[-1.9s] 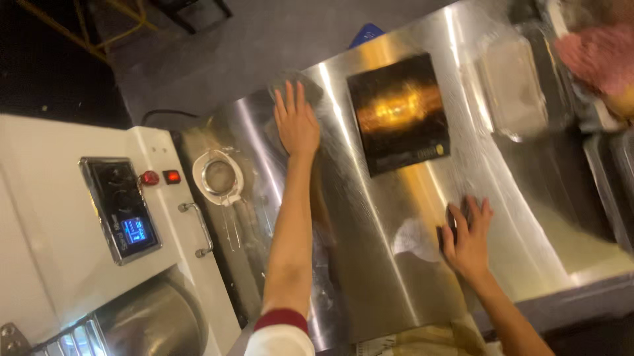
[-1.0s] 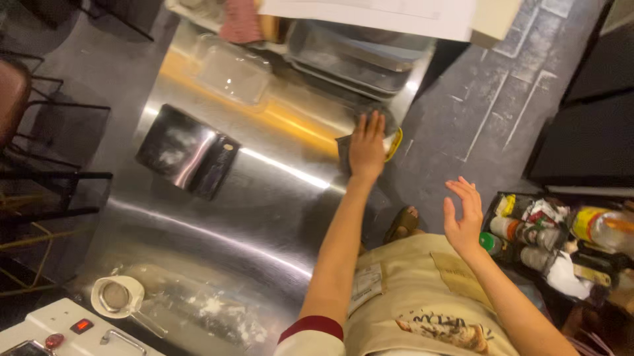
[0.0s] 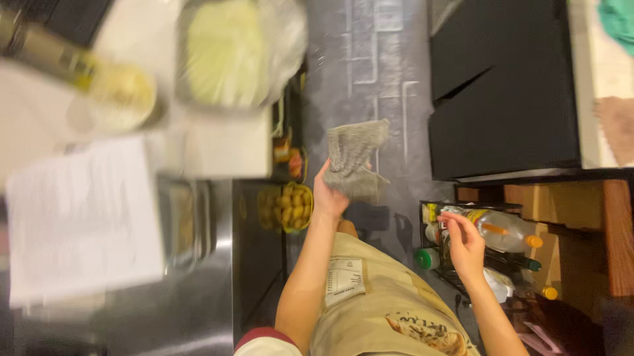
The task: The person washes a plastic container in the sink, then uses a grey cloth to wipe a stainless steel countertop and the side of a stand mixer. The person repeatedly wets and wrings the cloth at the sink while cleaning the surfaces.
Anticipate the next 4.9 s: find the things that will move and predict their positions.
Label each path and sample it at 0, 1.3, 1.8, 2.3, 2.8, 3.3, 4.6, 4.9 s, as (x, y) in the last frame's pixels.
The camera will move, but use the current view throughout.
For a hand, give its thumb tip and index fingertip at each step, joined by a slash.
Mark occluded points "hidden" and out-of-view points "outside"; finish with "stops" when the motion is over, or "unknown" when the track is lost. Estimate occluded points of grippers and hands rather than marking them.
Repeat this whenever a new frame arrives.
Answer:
grey cloth: (355, 158) outside outside outside outside outside outside outside
left hand: (329, 156)/(350, 148) outside outside outside outside outside outside outside
right hand: (450, 221)/(444, 213) outside outside outside outside outside outside outside

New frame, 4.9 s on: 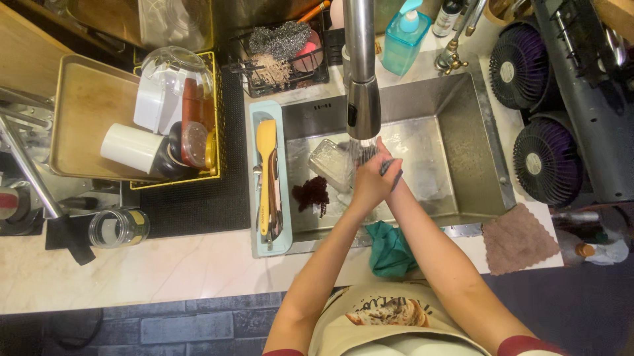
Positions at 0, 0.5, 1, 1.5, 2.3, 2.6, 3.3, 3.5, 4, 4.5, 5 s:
grey cloth: (381, 163) (385, 157) (367, 164) (350, 167) (346, 150) (357, 160) (377, 172) (373, 170) (371, 146) (358, 174) (358, 150)
left hand: (396, 161)/(389, 162) (384, 145)/(382, 148) (370, 132)/(364, 133) (369, 138)/(365, 134) (337, 147)/(330, 131) (365, 154)/(359, 143) (373, 153)/(372, 166) (368, 142)/(361, 148) (371, 143)/(369, 136) (367, 158)/(353, 136) (365, 155)/(374, 136)
right hand: (377, 141)/(366, 139) (377, 138)/(367, 140) (385, 159)/(383, 153) (360, 155)/(359, 149) (361, 133)/(356, 129) (359, 143)/(359, 137) (377, 141)/(357, 151) (371, 151)/(361, 153) (372, 162)/(382, 137) (365, 130)/(358, 128) (405, 166)/(411, 138)

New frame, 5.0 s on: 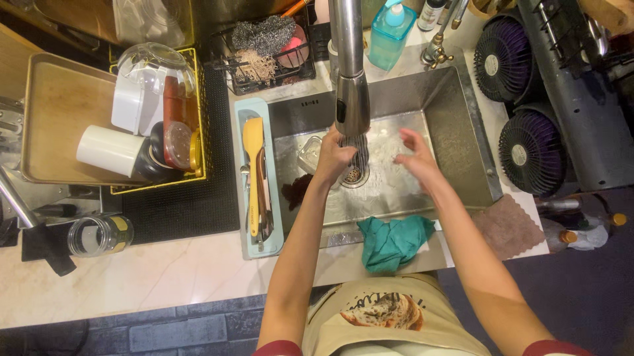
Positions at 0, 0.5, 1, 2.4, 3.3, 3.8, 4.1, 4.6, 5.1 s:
grey cloth: (349, 144) (352, 154) (348, 158) (356, 153) (350, 153) (356, 149) (379, 130) (382, 136) (367, 160)
left hand: (355, 150)/(364, 130) (339, 160)/(339, 148) (326, 131)/(349, 130) (347, 122)/(363, 132) (338, 141)/(337, 131) (342, 152)/(339, 142) (341, 143)/(342, 141) (362, 141)/(357, 133) (365, 142)/(362, 152)
right hand: (396, 159)/(400, 131) (359, 150)/(348, 137) (335, 134)/(339, 134) (352, 106)/(346, 115) (348, 140)/(356, 138) (360, 113)/(361, 120) (402, 82)/(402, 107) (395, 106)/(395, 117) (359, 146)/(352, 146)

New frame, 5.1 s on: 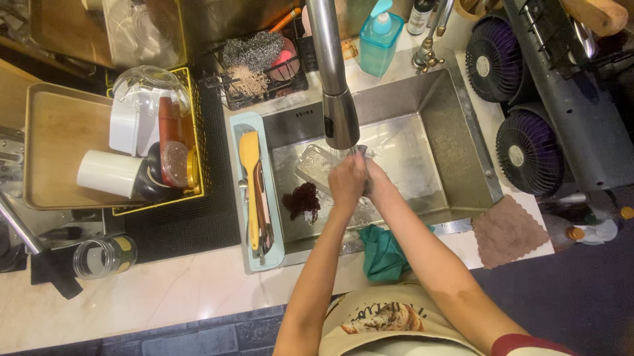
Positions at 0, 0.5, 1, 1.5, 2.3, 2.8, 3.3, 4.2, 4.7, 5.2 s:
grey cloth: (363, 168) (357, 173) (355, 160) (347, 172) (350, 159) (351, 169) (349, 165) (368, 175) (364, 174) (376, 183)
left hand: (358, 152)/(357, 161) (347, 139)/(344, 144) (353, 151)/(353, 141) (357, 164)/(345, 153) (348, 157)/(349, 144) (315, 162)/(325, 160) (328, 143)/(355, 144) (366, 172)/(381, 169) (378, 186)/(372, 176) (374, 193)/(368, 169)
right hand: (355, 154)/(348, 154) (355, 163)/(348, 163) (355, 160)/(355, 130) (344, 146)/(341, 141) (345, 167)/(340, 155) (337, 158)/(333, 148) (335, 146)/(335, 119) (372, 156)/(350, 161) (353, 168)/(356, 136) (380, 172)/(378, 164)

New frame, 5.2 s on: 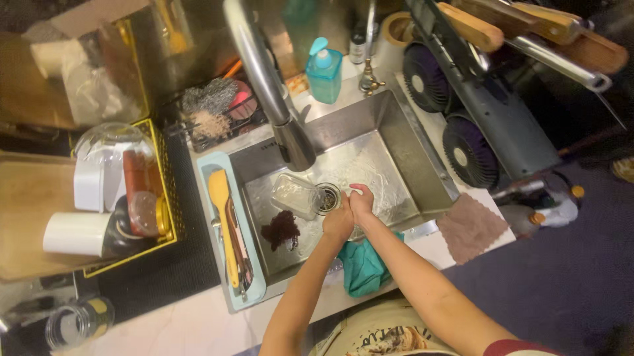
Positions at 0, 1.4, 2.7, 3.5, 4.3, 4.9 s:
grey cloth: (349, 201) outside outside outside outside outside
left hand: (348, 210)/(338, 188) outside outside outside outside outside
right hand: (350, 189)/(348, 182) outside outside outside outside outside

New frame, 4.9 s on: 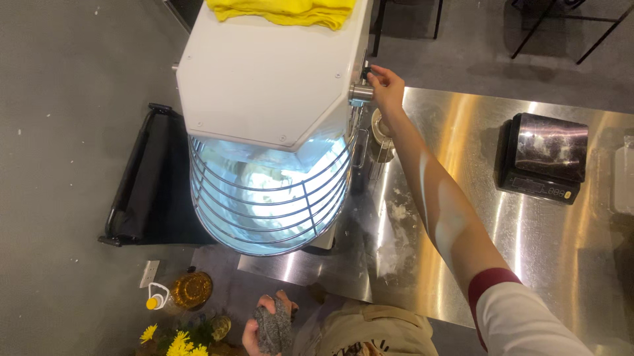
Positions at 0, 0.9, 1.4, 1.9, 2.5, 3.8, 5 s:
grey cloth: (274, 326) (290, 301) (267, 321) outside (221, 329) (211, 340) (256, 319)
left hand: (256, 319)/(273, 311) (280, 301)/(283, 287) (255, 310)/(247, 303) outside/(157, 353) (197, 317)/(202, 316) outside/(194, 344) (218, 338)/(213, 353)
right hand: (369, 74)/(370, 66) (402, 153)/(408, 149) (282, 324)/(267, 300) (259, 348)/(243, 340) (248, 327)/(236, 321) (251, 317)/(235, 315) (309, 314)/(297, 306)

